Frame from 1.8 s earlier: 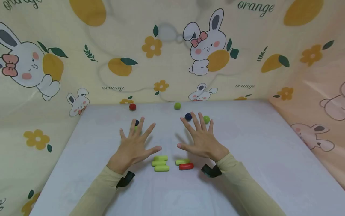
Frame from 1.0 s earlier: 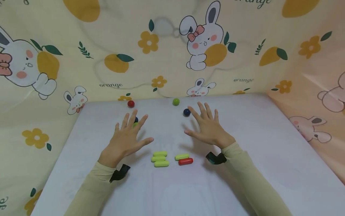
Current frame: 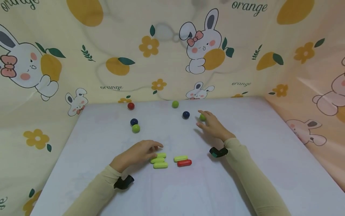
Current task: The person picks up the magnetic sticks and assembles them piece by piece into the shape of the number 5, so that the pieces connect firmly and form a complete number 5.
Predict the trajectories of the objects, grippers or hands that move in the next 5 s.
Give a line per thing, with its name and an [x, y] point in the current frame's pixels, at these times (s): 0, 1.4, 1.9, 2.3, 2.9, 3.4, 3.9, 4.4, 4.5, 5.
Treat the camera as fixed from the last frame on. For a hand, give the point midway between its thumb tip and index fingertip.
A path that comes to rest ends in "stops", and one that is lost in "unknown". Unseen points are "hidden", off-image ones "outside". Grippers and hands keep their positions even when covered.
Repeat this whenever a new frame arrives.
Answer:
light green magnetic stick: [161, 155] [162, 140] [166, 136] [171, 136] [174, 135] stops
green magnetic ball: [203, 118] [191, 130] [184, 133] [180, 136] [184, 133] stops
left hand: [163, 151] [166, 140] [168, 136] [173, 137] [163, 133] [147, 126] [142, 126] [141, 129] [141, 131] [145, 135]
right hand: [201, 117] [194, 129] [187, 133] [183, 136] [186, 134] stops

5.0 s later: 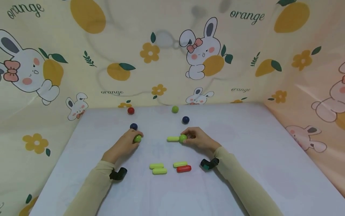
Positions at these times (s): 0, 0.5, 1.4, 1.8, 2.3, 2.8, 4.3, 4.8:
green magnetic ball: [137, 139] [148, 137] [159, 136] stops
left hand: [144, 139] [154, 138] [164, 136] [155, 138] [154, 139] [157, 145] [164, 164] [164, 165]

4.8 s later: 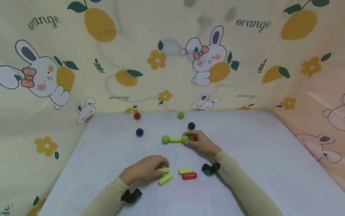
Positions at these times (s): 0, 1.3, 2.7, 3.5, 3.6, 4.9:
light green magnetic stick: [163, 170] [165, 152] [165, 146] stops
left hand: [169, 171] [169, 150] [169, 144] stops
right hand: [187, 139] [187, 139] [187, 138] [187, 138] [187, 138] [191, 131]

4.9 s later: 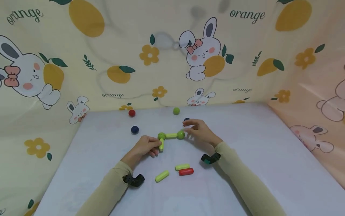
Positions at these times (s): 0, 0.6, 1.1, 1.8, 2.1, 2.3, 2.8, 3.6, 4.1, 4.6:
dark blue magnetic ball: [187, 121] [187, 122] [189, 127] [183, 127] [168, 151] [166, 155] [163, 156] [162, 154] [163, 151] [162, 148]
right hand: [187, 127] [191, 123] [192, 126] [184, 129] [171, 151] [169, 156] [165, 157] [165, 154] [166, 149] [167, 146]

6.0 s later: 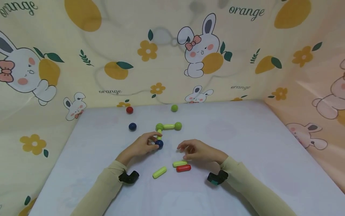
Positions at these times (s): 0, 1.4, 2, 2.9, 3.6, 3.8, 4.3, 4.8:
light green magnetic stick: [180, 163] [183, 149] [175, 141] [171, 143] stops
right hand: [183, 153] [189, 148] [182, 140] [178, 142] stops

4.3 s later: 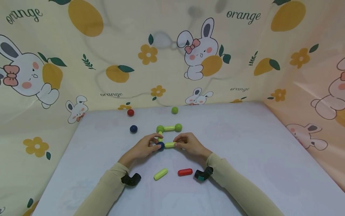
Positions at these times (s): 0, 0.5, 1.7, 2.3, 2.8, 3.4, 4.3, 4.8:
green magnetic ball: [175, 110] [175, 110] [175, 110] [175, 110] [177, 111] [182, 114] [185, 127] [183, 137]
right hand: [177, 143] [177, 142] [183, 110] [177, 109] [178, 111] [182, 114] [185, 126] [183, 136]

